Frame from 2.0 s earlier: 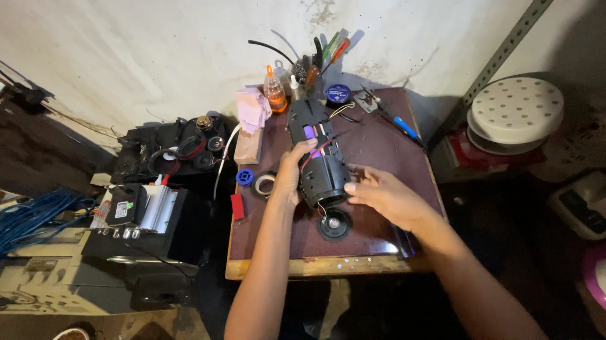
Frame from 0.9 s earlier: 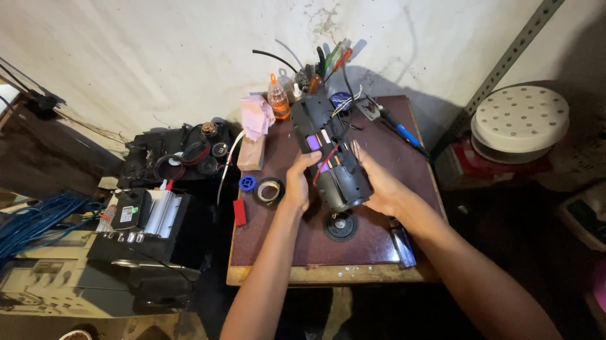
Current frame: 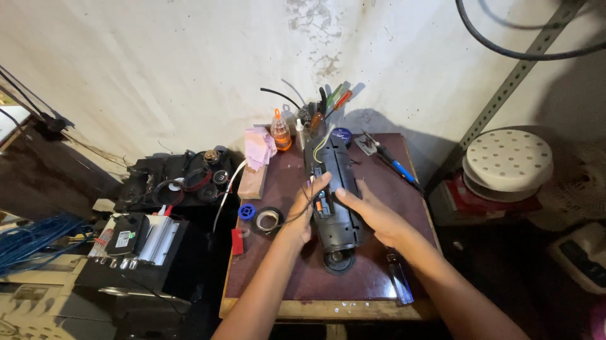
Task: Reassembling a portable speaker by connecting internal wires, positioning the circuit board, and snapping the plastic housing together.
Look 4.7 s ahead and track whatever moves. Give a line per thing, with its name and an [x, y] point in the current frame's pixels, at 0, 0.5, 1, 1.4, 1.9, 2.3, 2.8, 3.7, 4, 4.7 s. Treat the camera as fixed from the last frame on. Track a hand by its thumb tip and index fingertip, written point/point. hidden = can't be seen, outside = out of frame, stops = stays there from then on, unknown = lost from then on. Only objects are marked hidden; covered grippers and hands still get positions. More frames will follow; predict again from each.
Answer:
left hand: [333, 171]/[334, 175] [331, 180]/[333, 171] [342, 167]/[333, 176] [338, 171]/[329, 173] [337, 167]/[327, 166] [329, 172]/[319, 164] [321, 166]/[321, 168] [326, 168]/[306, 163] [320, 161]/[313, 162] [331, 166]/[317, 162]
right hand: [323, 182]/[349, 177] [337, 186]/[336, 182] [331, 184]/[338, 179] [332, 185]/[339, 181] [322, 173]/[345, 170] [331, 179]/[337, 173] [343, 174]/[332, 180] [338, 179]/[327, 194] [335, 181]/[328, 189] [336, 187]/[329, 179]

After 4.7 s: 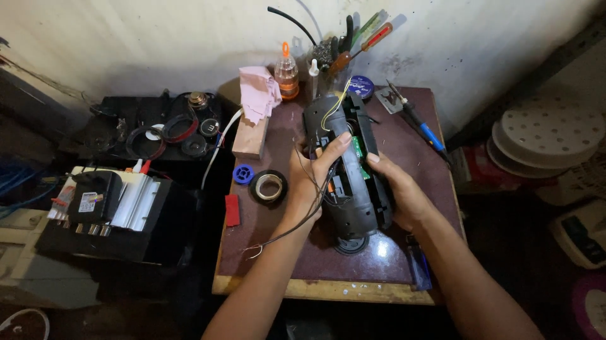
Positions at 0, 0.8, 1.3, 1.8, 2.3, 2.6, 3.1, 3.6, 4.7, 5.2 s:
black cylindrical portable speaker: [347, 164] [348, 163] [348, 163] [348, 164] [345, 164] [345, 164] [344, 164] [345, 165] [357, 172] [355, 170]
left hand: [370, 132]/[343, 123] [362, 137]/[331, 126] [365, 137]/[333, 121] [373, 135]/[330, 125] [369, 134]/[324, 124] [368, 138]/[321, 124] [368, 135]/[320, 126] [374, 139]/[326, 128] [369, 117]/[349, 137] [373, 124]/[327, 113]
right hand: [363, 156]/[350, 143] [362, 155]/[347, 143] [372, 146]/[348, 154] [371, 146]/[348, 157] [370, 147]/[348, 158] [370, 147]/[347, 158] [367, 148]/[345, 156] [368, 155]/[350, 146] [379, 153]/[361, 160] [380, 156]/[362, 160]

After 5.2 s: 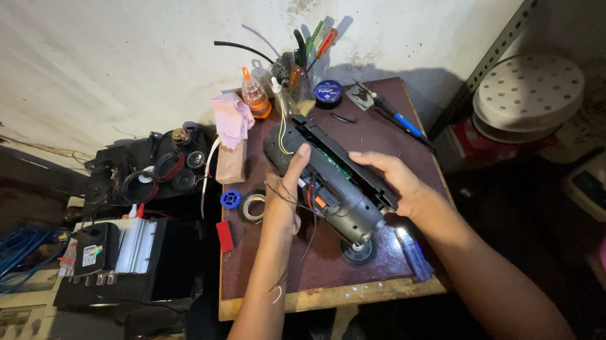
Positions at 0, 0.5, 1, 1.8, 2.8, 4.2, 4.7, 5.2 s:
black cylindrical portable speaker: [327, 178] [321, 179] [321, 181] [319, 184] [316, 186] [315, 185] [317, 185] [324, 186]
left hand: [322, 135]/[288, 129] [322, 158]/[282, 143] [333, 167]/[285, 144] [313, 159]/[285, 144] [318, 154]/[281, 140] [316, 146]/[283, 136] [309, 147]/[286, 137] [325, 150]/[302, 137]
right hand: [351, 158]/[336, 165] [346, 168]/[323, 158] [355, 177]/[323, 161] [361, 168]/[340, 173] [340, 172]/[312, 155] [337, 173]/[313, 153] [337, 175]/[320, 159] [331, 180]/[323, 163]

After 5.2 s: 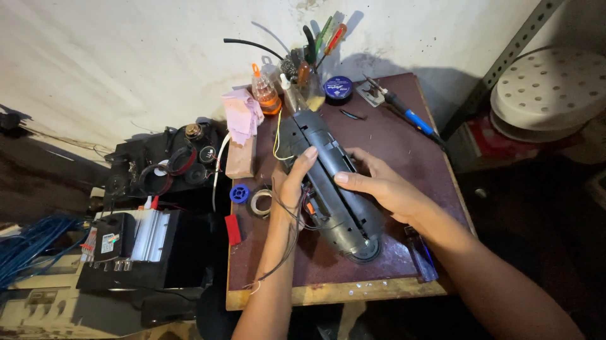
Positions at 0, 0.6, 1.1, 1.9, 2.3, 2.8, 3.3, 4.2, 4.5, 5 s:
black cylindrical portable speaker: [329, 181] [331, 184] [328, 182] [321, 180] [320, 178] [326, 173] [348, 151] stops
left hand: [329, 146]/[308, 132] [319, 146]/[305, 133] [319, 140]/[304, 134] [288, 130]/[291, 141] [287, 141]/[282, 155] [294, 128]/[289, 131] [358, 101]/[314, 96] [365, 105]/[320, 106] [358, 107]/[318, 108] [358, 110]/[315, 110]
right hand: [335, 176]/[328, 158] [340, 171]/[331, 161] [334, 161]/[319, 157] [348, 152]/[329, 166] [344, 154]/[330, 171] [360, 153]/[348, 158] [372, 135]/[353, 148] stops

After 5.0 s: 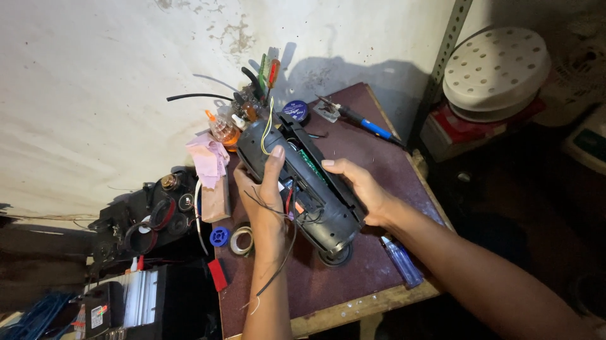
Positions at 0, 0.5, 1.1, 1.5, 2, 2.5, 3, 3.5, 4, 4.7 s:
black cylindrical portable speaker: [302, 182] [301, 181] [299, 187] [298, 192] [295, 192] [297, 191] [296, 191] [297, 192] [299, 181] [297, 184]
left hand: [293, 144]/[261, 148] [292, 144]/[260, 147] [294, 141]/[260, 139] [303, 155]/[279, 153] [301, 158]/[285, 151] [275, 147]/[282, 151] [280, 163]/[237, 145] [271, 162]/[267, 162] [280, 222]/[279, 207] [300, 220]/[292, 221]
right hand: [315, 159]/[306, 180] [312, 163]/[304, 181] [308, 180]/[294, 172] [298, 197]/[291, 171] [287, 196]/[288, 169] [288, 206]/[287, 174] [296, 199]/[295, 178] [294, 202]/[292, 184] [296, 191]/[297, 172] [299, 193]/[298, 176]

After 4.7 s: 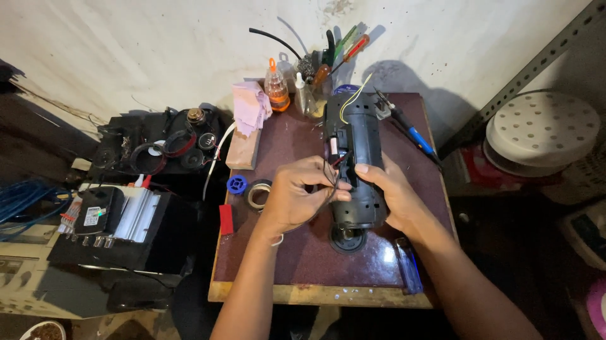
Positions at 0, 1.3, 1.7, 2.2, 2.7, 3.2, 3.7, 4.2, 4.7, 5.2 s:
black cylindrical portable speaker: [355, 160] [349, 167] [332, 172] [320, 170] [318, 169] [320, 173] [320, 174] [319, 171] [327, 165] [301, 190]
left hand: [353, 193]/[345, 191] [305, 146]/[301, 136] [351, 158]/[323, 139] [322, 146]/[313, 145] [321, 148]/[312, 146] [335, 148]/[318, 145] [308, 139]/[309, 136] [305, 140]/[305, 136] [251, 132]/[284, 125] [265, 170]/[247, 157]
right hand: [351, 169]/[349, 153] [346, 174]/[345, 156] [327, 185]/[340, 148] [371, 162]/[366, 149] [320, 243]/[364, 177] [324, 231]/[361, 178] [323, 235]/[359, 182] [326, 234]/[357, 174] [359, 225]/[363, 170] [348, 228]/[338, 170]

